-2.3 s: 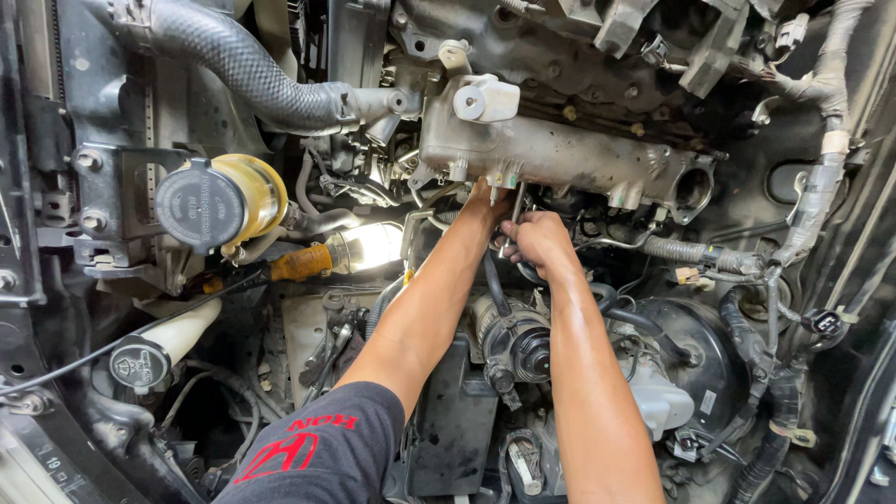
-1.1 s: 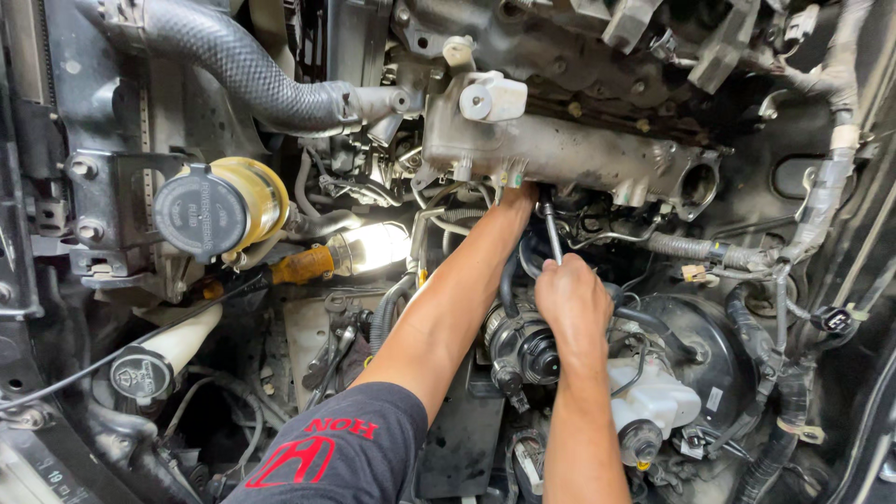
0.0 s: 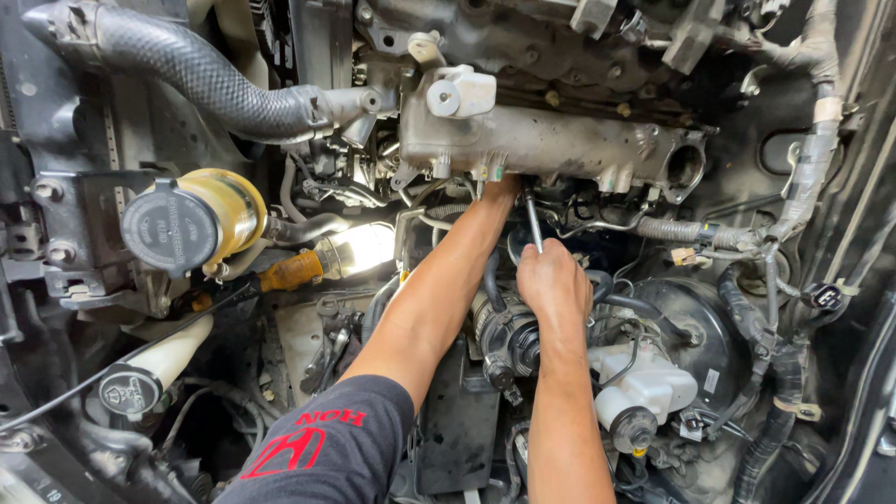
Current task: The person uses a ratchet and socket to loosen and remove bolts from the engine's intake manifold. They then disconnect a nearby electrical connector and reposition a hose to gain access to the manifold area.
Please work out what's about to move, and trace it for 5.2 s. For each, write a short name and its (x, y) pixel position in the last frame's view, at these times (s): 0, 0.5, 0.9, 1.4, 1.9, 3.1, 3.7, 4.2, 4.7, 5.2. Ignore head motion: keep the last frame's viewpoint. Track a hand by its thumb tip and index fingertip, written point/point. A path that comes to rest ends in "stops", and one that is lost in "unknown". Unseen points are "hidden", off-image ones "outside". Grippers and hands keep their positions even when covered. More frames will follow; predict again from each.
long chrome socket extension bar: (536, 232) (536, 232) (535, 232) (535, 233) (530, 234) (514, 222) (508, 226) (509, 228) (531, 297) (522, 297)
left hand: (534, 154)/(527, 141) (530, 157)/(523, 145) (527, 155)/(521, 144) (527, 154)/(521, 144) (514, 164)/(510, 157) (437, 102)/(421, 150) (433, 102)/(413, 153) (444, 146)/(397, 141) (554, 288)/(532, 297) (541, 294)/(525, 300)
right hand: (531, 246)/(540, 257) (531, 245)/(539, 256) (529, 245)/(538, 256) (530, 245)/(538, 256) (525, 243)/(533, 255) (513, 233)/(523, 245) (510, 239)/(520, 252) (511, 242)/(521, 255) (681, 206)/(638, 196) (650, 169)/(638, 136)

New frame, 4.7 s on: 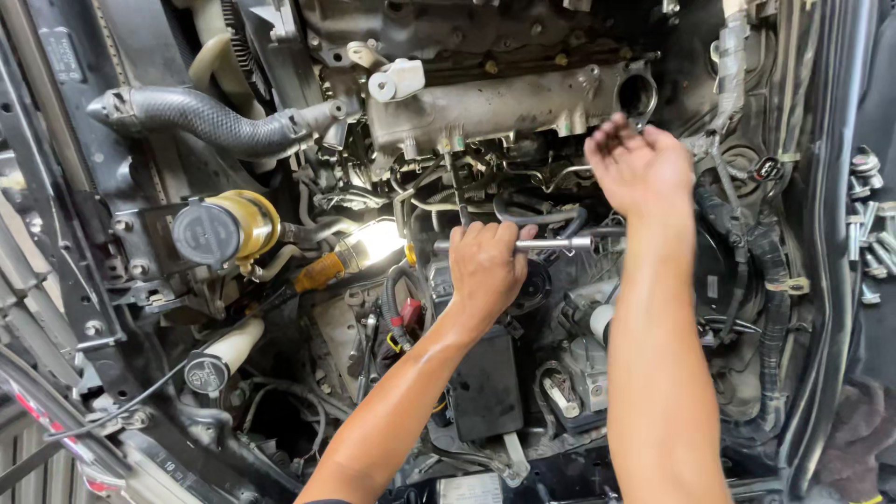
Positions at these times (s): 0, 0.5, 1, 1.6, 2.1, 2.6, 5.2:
long chrome socket extension bar: (515, 244) (508, 246) (507, 249) (508, 252) (507, 252) (505, 252) (494, 260)
left hand: (534, 231)/(516, 242) (525, 240)/(511, 248) (522, 240)/(509, 250) (521, 242)/(508, 255) (521, 240)/(508, 255) (522, 241)/(508, 254) (512, 257)/(500, 259)
right hand: (642, 132)/(601, 134) (620, 110)/(601, 84) (602, 104)/(577, 82) (612, 110)/(573, 82) (605, 108)/(575, 86) (603, 103)/(577, 84) unknown

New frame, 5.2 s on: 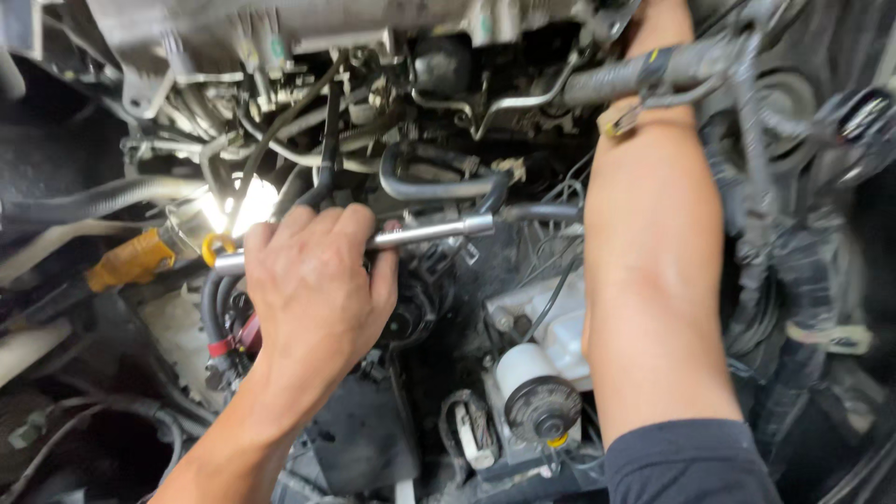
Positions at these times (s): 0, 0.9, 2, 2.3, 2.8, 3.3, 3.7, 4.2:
long chrome socket extension bar: (357, 244) outside outside outside outside (465, 0) (461, 0) (472, 14)
left hand: (391, 236)/(366, 243) outside outside outside outside/(474, 3) outside/(470, 4) outside/(470, 4) (516, 13)/(482, 16)

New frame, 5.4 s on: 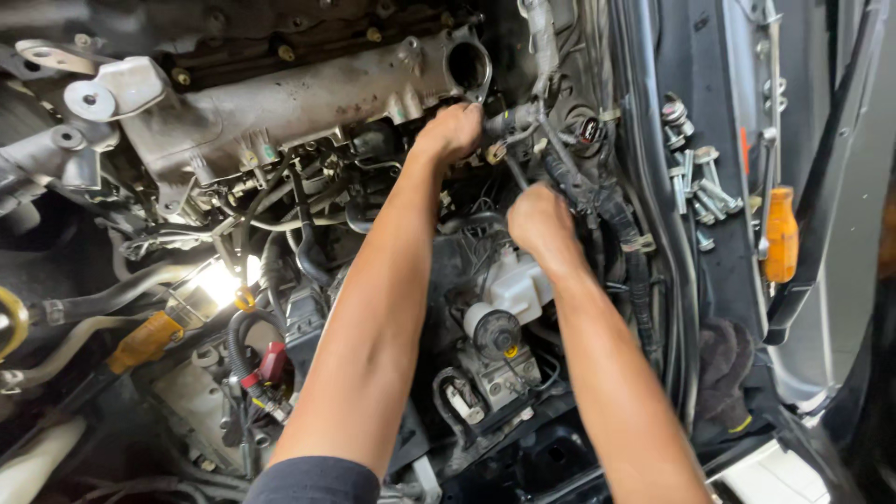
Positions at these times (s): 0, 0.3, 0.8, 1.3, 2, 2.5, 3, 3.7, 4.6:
long chrome socket extension bar: (524, 186) hidden hidden hidden (516, 112) (503, 104) (513, 81) hidden hidden
left hand: (491, 113)/(483, 120) (496, 92)/(488, 108) (500, 103)/(490, 107) (497, 98)/(486, 102) (502, 101)/(483, 111) (495, 105)/(481, 118) (500, 101)/(488, 110) (509, 98)/(499, 89) (516, 94)/(505, 102)
right hand: (523, 198)/(529, 201) (494, 156)/(491, 165) (506, 179)/(506, 183) (495, 192)/(491, 201) (502, 158)/(499, 156) (507, 81)/(486, 77) (521, 92)/(504, 94) (517, 97)/(501, 95) (509, 90)/(498, 87)

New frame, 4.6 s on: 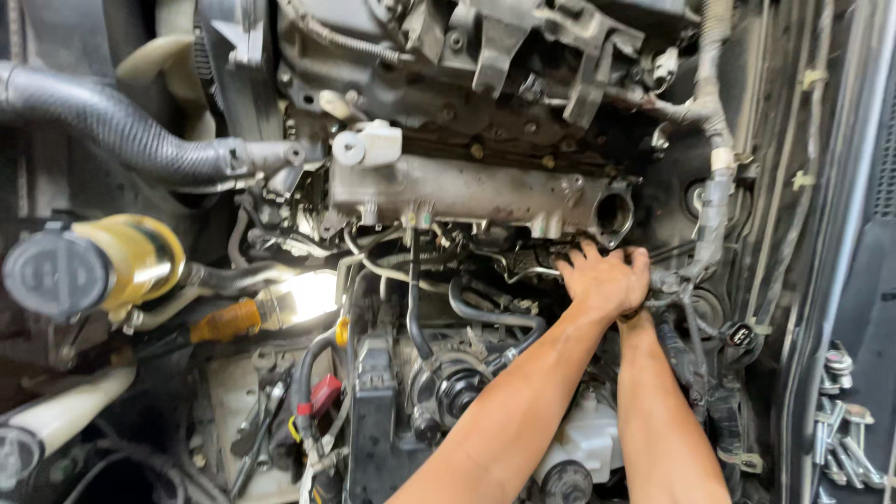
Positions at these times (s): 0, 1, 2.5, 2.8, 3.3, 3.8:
chrome ratchet wrench: (260, 431) (260, 431) (261, 416) (244, 422) (483, 321) (551, 280)
left hand: (641, 254)/(622, 251) (652, 286)/(643, 288) (260, 417)/(254, 417) (249, 430)/(238, 425) (517, 346)/(509, 339) (594, 297)/(585, 291)
right hand: (628, 242)/(617, 235) (634, 232)/(623, 232) (608, 269)/(609, 265) (619, 273)/(608, 270) (638, 273)/(604, 264) (644, 279)/(613, 264)

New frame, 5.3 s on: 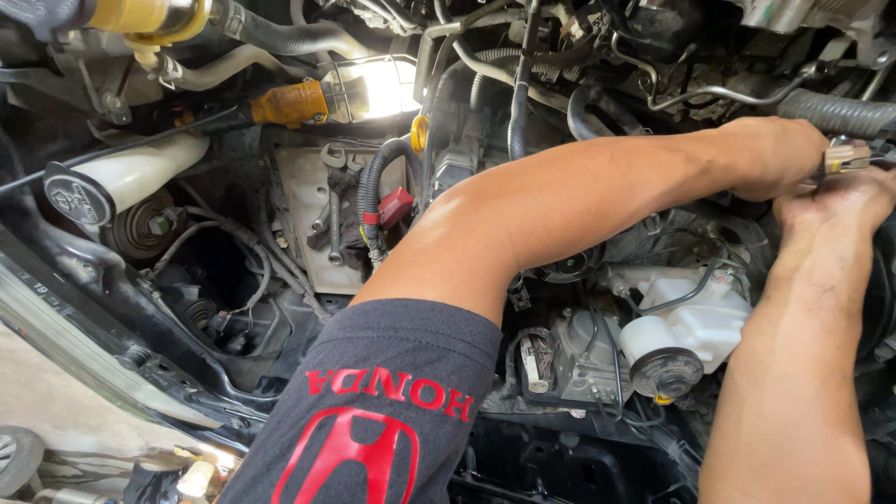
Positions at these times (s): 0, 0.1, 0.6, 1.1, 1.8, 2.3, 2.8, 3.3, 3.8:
left hand: (792, 183)/(811, 176) (788, 190)/(797, 187) (735, 167)/(751, 168) (709, 164)/(720, 158) (747, 189)/(759, 189) (790, 169)/(799, 163) (774, 170)/(781, 157) (788, 191)/(767, 177) (719, 182)/(731, 162)
right hand: outside/(843, 112) outside/(838, 112) (887, 147)/(846, 111) outside/(861, 99) outside/(850, 92) outside/(849, 81) outside/(841, 50) outside/(845, 76) outside/(847, 76)

